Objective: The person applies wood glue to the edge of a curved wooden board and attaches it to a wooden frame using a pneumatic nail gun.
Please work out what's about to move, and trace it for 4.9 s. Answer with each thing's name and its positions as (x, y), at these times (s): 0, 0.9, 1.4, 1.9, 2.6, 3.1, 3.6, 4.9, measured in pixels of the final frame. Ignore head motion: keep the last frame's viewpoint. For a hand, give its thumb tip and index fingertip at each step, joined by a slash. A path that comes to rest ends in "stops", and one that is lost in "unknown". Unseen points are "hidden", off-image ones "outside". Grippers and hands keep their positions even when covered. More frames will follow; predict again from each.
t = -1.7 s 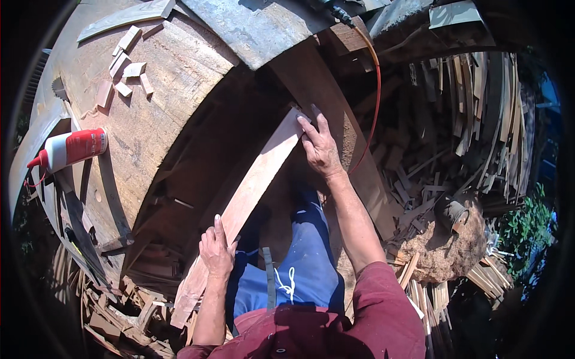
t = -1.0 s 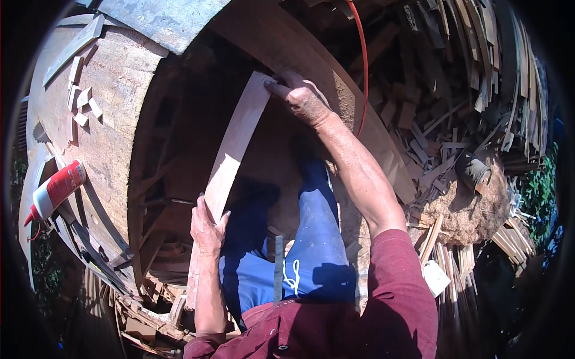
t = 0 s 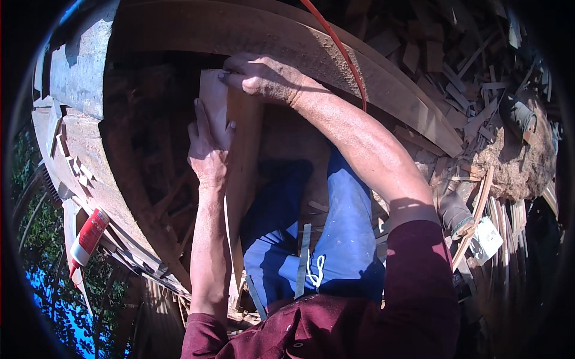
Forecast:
long pale wooden strip: (216, 121) (216, 111) (216, 107) (217, 101) (211, 94) (211, 94) (212, 94) (212, 202)
left hand: (233, 126)/(200, 102) (234, 118)/(216, 92) (233, 118)/(215, 92) (234, 117)/(216, 92) (228, 118)/(207, 94) (229, 118)/(209, 95) (231, 121)/(208, 97) (242, 112)/(222, 87)
right hand: (232, 83)/(223, 79) (237, 75)/(227, 68) (236, 78)/(231, 72) (241, 85)/(248, 70) (230, 104)/(232, 89) (240, 100)/(237, 81) (224, 104)/(231, 90) unknown

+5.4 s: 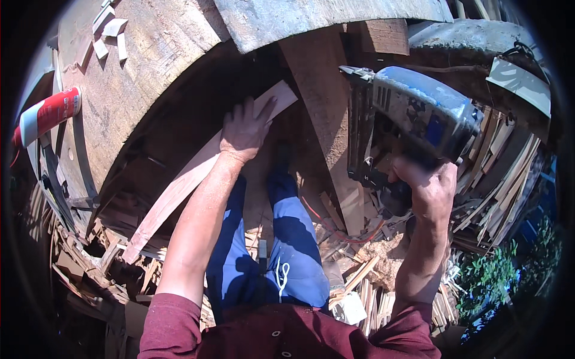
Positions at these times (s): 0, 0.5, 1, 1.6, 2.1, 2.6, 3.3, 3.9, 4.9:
long pale wooden strip: (196, 171) (196, 172) (198, 173) (196, 172) (186, 174) (189, 170) (190, 171) (167, 192) (171, 193)
pneumatic nail gun: (409, 121) (328, 112) (320, 112) (318, 113) (316, 117) (288, 132) (282, 131) (283, 136) (247, 160)
left hand: (265, 125)/(274, 98) (270, 122)/(279, 96) (271, 122)/(281, 98) (257, 132)/(260, 106) (246, 131)/(243, 105) (243, 130)/(244, 106) (244, 131)/(250, 103) (204, 158)/(191, 139) (211, 160)/(196, 142)
right hand: (399, 150)/(398, 142) (327, 130)/(334, 137) (317, 131)/(325, 137) (319, 131)/(321, 129) (311, 132)/(327, 145) (289, 151)/(303, 163) (285, 150)/(294, 157) (282, 147)/(291, 154) (248, 184)/(250, 173)

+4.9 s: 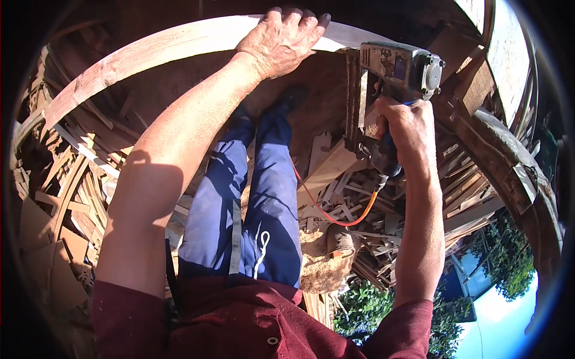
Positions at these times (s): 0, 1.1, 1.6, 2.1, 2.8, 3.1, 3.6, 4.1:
long pale wooden strip: (208, 36) (185, 43) (152, 56) (319, 43) (259, 32) (267, 29) (181, 44) (196, 31)
pneumatic nail gun: (391, 83) (390, 83) (389, 80) (392, 82) (345, 76) (345, 69) (336, 63) (355, 59)
left hand: (321, 43)/(323, 14) (281, 47)/(294, 12) (230, 39)/(226, 26) (234, 39)/(234, 22) (233, 44)/(230, 31) (237, 44)/(234, 32) (184, 50)/(176, 21) (163, 33)/(158, 21)
right hand: (381, 103)/(376, 94) (385, 105)/(383, 111) (382, 98)/(383, 108) (388, 95)/(384, 102) (329, 95)/(329, 79) (331, 97)/(328, 86) (329, 88)/(330, 94) (350, 81)/(353, 66)

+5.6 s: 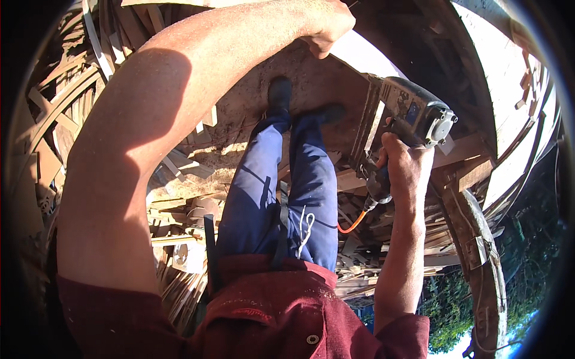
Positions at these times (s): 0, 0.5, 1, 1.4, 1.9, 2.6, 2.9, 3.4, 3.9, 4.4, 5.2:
long pale wooden strip: (352, 49) outside outside outside outside (307, 5) (293, 4) (315, 9) (306, 11) stops
pneumatic nail gun: (404, 117) (408, 113) (424, 122) (433, 130) (442, 124) (428, 126) (418, 115) (412, 130) (400, 108) (397, 100) (395, 100)
left hand: (311, 40)/(304, 31) (307, 38)/(327, 9) outside (150, 6)/outside (267, 7)/outside (265, 11)/outside (226, 4)/outside (243, 16)/outside (236, 19)/outside (238, 17)/outside (237, 15)/outside
right hand: (390, 134)/(394, 118) (399, 130)/(399, 131) (415, 145)/(420, 130) (422, 148)/(425, 131) (429, 144)/(431, 143) (417, 145)/(430, 147) (407, 131)/(414, 127) (405, 144)/(409, 145) (389, 129)/(395, 113) (384, 124)/(395, 106) (379, 122)/(382, 137)

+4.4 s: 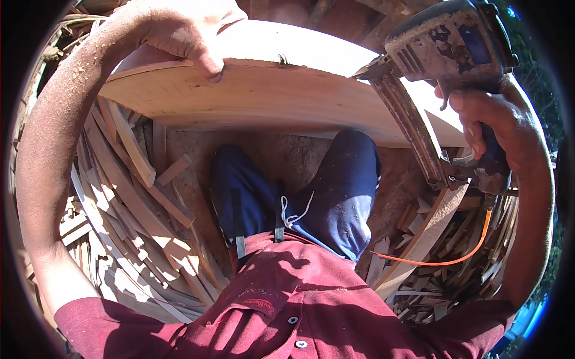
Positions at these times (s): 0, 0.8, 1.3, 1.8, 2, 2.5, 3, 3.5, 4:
long pale wooden strip: (287, 43) (289, 46) (268, 39) (260, 35) (249, 31) (217, 31) (214, 34) (219, 32) (199, 37)
pneumatic nail gun: (445, 67) (445, 66) (440, 60) outside outside outside outside outside outside
left hand: (211, 76)/(218, 47) (209, 76)/(225, 43) (178, 66)/(170, 22) (182, 62)/(174, 16) (180, 62)/(174, 16) (108, 85)/(75, 79) (125, 76)/(79, 66) (120, 73)/(84, 60) (131, 74)/(85, 63)
right hand: (461, 97)/(444, 86) (457, 99)/(465, 125) (451, 88)/(448, 82) (399, 18)/(405, 32) (394, 17)/(412, 45) (398, 21)/(403, 50) (390, 25)/(394, 46) (386, 30)/(403, 58) (401, 38)/(439, 74)

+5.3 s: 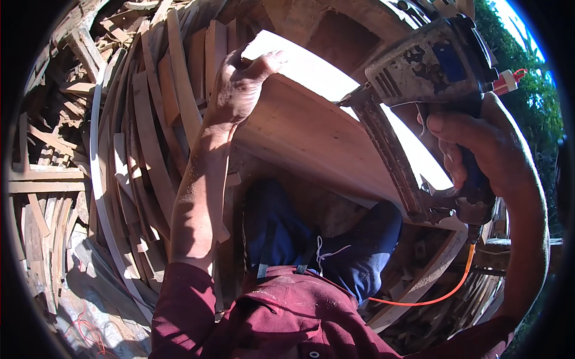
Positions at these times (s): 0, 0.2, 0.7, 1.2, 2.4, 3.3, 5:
long pale wooden strip: (337, 85) (334, 78) (344, 84) (350, 82) (357, 83) (360, 87) (423, 149)
pneumatic nail gun: (429, 88) (431, 82) (428, 76) (376, 25) (363, 25) (369, 33) (482, 244)
left hand: (283, 57)/(284, 52) (284, 53)/(287, 47) (284, 46)/(293, 31) (255, 51)/(278, 36) (260, 49)/(278, 42) (259, 57)/(272, 41) (359, 118)/(388, 81)
right hand: (438, 118)/(432, 122) (441, 118)/(430, 122) (435, 109)/(443, 127) (383, 43)/(399, 67) (382, 35)/(378, 48) (381, 20)/(417, 56) (473, 250)/(485, 245)

